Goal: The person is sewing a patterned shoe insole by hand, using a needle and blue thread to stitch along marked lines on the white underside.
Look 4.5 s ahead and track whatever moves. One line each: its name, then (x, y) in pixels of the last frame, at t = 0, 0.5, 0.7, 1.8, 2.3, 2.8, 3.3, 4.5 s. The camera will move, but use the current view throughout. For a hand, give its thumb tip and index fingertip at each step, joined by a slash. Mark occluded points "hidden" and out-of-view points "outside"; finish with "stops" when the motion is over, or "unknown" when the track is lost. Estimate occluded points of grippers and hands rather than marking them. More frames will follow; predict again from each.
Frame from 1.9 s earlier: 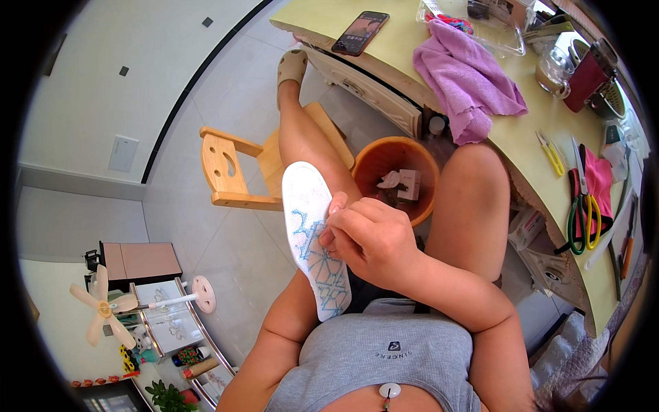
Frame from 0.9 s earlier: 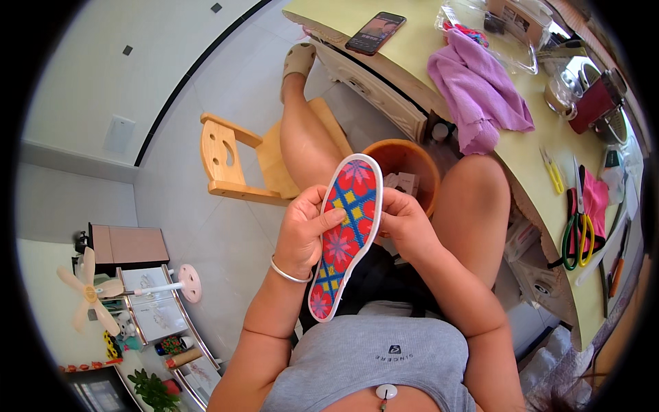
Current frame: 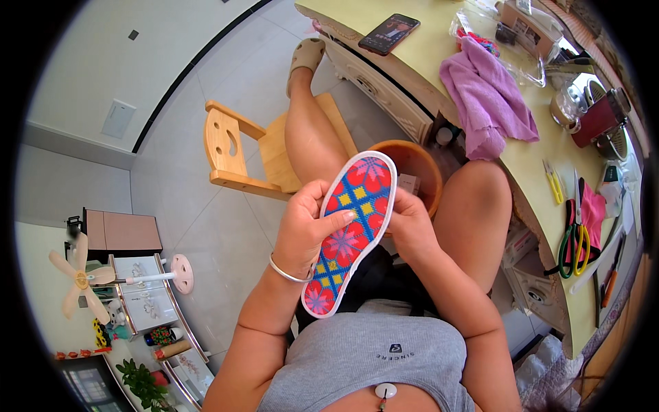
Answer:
patterned shoe insole: (350, 232) (336, 210) (272, 193) (355, 221) (356, 217) (360, 217) (351, 219) (219, 215)
needle with blue thread: hidden (393, 205) (448, 187) (371, 204) (370, 203) (366, 202) (393, 191) (442, 211)
left hand: (354, 213)/(349, 192) (334, 195)/(331, 185) (263, 179)/(261, 171) (352, 209)/(347, 194) (355, 213)/(347, 205) (358, 216)/(350, 207) (346, 215)/(343, 203) (201, 192)/(206, 192)
right hand: (370, 206)/(365, 196) (458, 197)/(447, 192) (608, 217)/(610, 202) (382, 212)/(386, 204) (378, 218)/(381, 203) (376, 212)/(377, 206) (399, 202)/(405, 193) (621, 229)/(622, 223)

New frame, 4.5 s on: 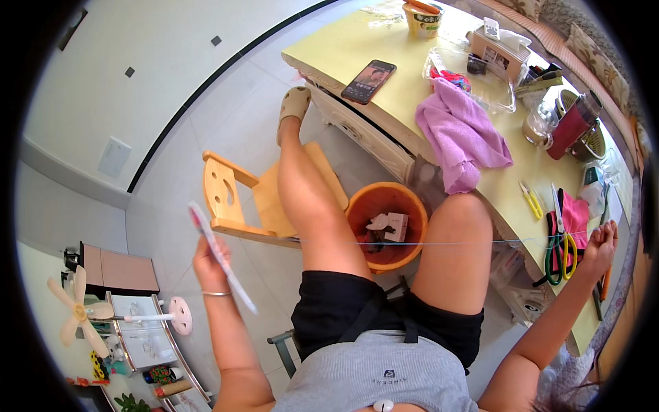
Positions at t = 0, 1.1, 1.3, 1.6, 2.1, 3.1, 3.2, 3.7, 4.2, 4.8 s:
patterned shoe insole: (221, 257) (321, 278) (349, 265) (354, 270) (353, 269) (325, 282) (325, 282) (327, 283) (362, 271) (361, 272)
needle with blue thread: (432, 243) (335, 264) hidden hidden hidden (336, 267) (337, 266) (340, 266) hidden hidden
left hand: (203, 235)/(208, 236) (310, 247)/(324, 257) (340, 245)/(348, 236) (350, 251)/(347, 242) (348, 250)/(346, 242) (334, 266)/(329, 269) (334, 266)/(329, 268) (334, 270)/(332, 269) (356, 253)/(356, 244) (353, 255)/(356, 246)
right hand: (611, 225)/(611, 219) (355, 266)/(354, 261) (367, 254)/(368, 248) (384, 238)/(380, 240) (381, 240)/(377, 239) (350, 270)/(350, 265) (351, 270)/(350, 265) (354, 268)/(353, 263) (370, 254)/(364, 241) (371, 252)/(365, 244)

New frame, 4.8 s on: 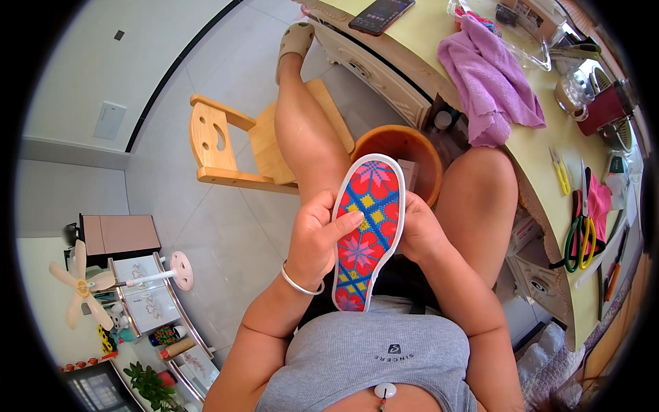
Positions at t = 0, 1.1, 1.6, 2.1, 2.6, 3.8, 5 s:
patterned shoe insole: (366, 232) (330, 238) (333, 237) (363, 230) (357, 230) (351, 222) (359, 221)
needle with blue thread: hidden (351, 226) (351, 225) hidden hidden (446, 213) (463, 213)
left hand: (356, 211)/(360, 199) (333, 205)/(341, 219) (332, 203)/(342, 217) (360, 209)/(358, 198) (358, 214)/(356, 198) (344, 199)/(340, 187) (360, 211)/(351, 196)
right hand: (378, 207)/(371, 197) (360, 228)/(371, 227) (362, 225)/(371, 223) (374, 207)/(365, 194) (390, 203)/(390, 187) (513, 191)/(516, 181) (379, 214)/(379, 209)

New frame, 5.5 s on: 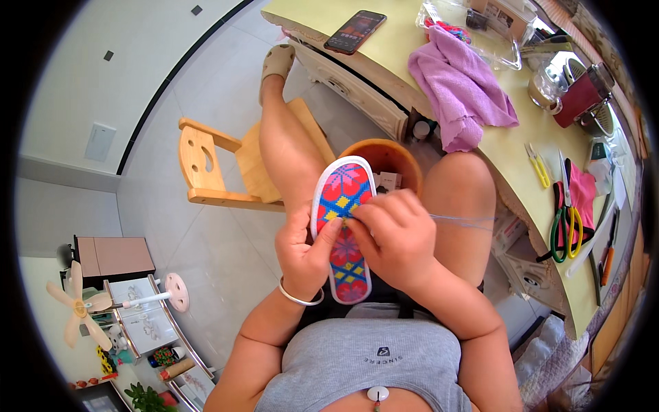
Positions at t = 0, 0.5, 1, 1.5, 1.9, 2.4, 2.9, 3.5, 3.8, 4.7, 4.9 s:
patterned shoe insole: (345, 229) (357, 244) (237, 222) (311, 229) (336, 237) (343, 237) (298, 254) (296, 258) (296, 258) (343, 240) (344, 240)
needle with blue thread: (448, 218) (448, 225) (419, 193) (416, 227) (444, 210) (443, 210) (422, 205) (304, 239) (304, 239) hidden hidden
left hand: (336, 220)/(331, 206) (349, 230)/(348, 206) (225, 203)/(222, 191) (303, 207)/(298, 198) (332, 216)/(328, 206) (338, 220)/(341, 205) (305, 223)/(304, 237) (307, 228)/(306, 239) (303, 231)/(302, 240) (336, 222)/(342, 207) (337, 222)/(342, 207)
right hand: (365, 218)/(368, 213) (378, 202)/(373, 202) (609, 202)/(610, 195) (462, 180)/(459, 173) (363, 206)/(359, 201) (361, 211)/(358, 205) (327, 246)/(324, 239) (324, 246)/(321, 237) (324, 245)/(322, 238) (352, 217)/(344, 202) (353, 220)/(344, 203)

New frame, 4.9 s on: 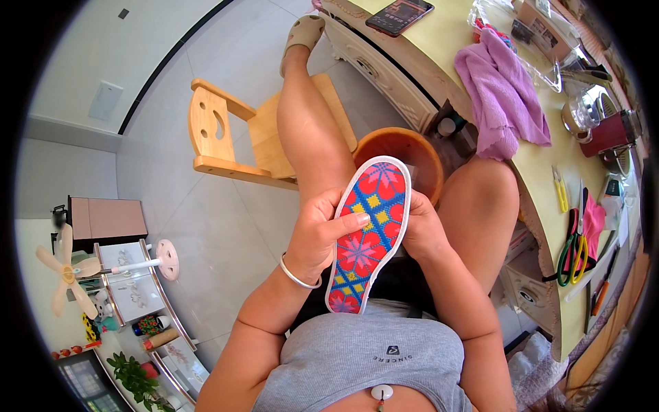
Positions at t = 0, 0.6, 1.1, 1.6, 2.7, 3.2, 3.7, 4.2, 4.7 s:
patterned shoe insole: (368, 234) (332, 236) (326, 237) (364, 228) (331, 211) (304, 206) (379, 236) (382, 232) (383, 231)
needle with blue thread: hidden (350, 224) (352, 224) hidden (415, 214) (459, 202) (498, 245) (494, 237) (491, 235)
left hand: (365, 214)/(370, 198) (337, 204)/(341, 220) (332, 204)/(336, 222) (357, 207)/(364, 195) (325, 191)/(324, 184) (292, 179)/(290, 173) (378, 217)/(370, 200) (382, 215)/(373, 199) (384, 215)/(374, 203)
right hand: (379, 213)/(373, 193) (358, 223)/(368, 222) (365, 228)/(373, 227) (377, 206)/(371, 199) (517, 222)/(513, 212) (632, 265)/(634, 264) (420, 222)/(426, 220) (416, 219)/(423, 218) (411, 221)/(420, 215)

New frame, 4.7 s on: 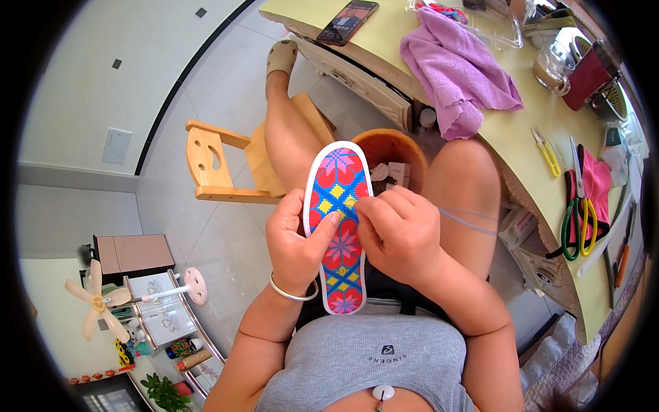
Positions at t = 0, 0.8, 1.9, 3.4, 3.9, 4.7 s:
patterned shoe insole: (340, 228) (340, 227) (342, 227) (199, 221) (323, 222) (350, 229)
needle with blue thread: (453, 216) (455, 221) (451, 219) (419, 174) (447, 207) (453, 215)
left hand: (338, 213)/(327, 203) (338, 215)/(329, 202) (342, 219)/(331, 208) (171, 198)/(175, 192) (309, 193)/(310, 182) (343, 204)/(341, 193)
right hand: (365, 215)/(368, 208) (365, 218)/(367, 209) (360, 216)/(359, 211) (612, 180)/(613, 168) (508, 151)/(499, 144) (368, 194)/(364, 195)

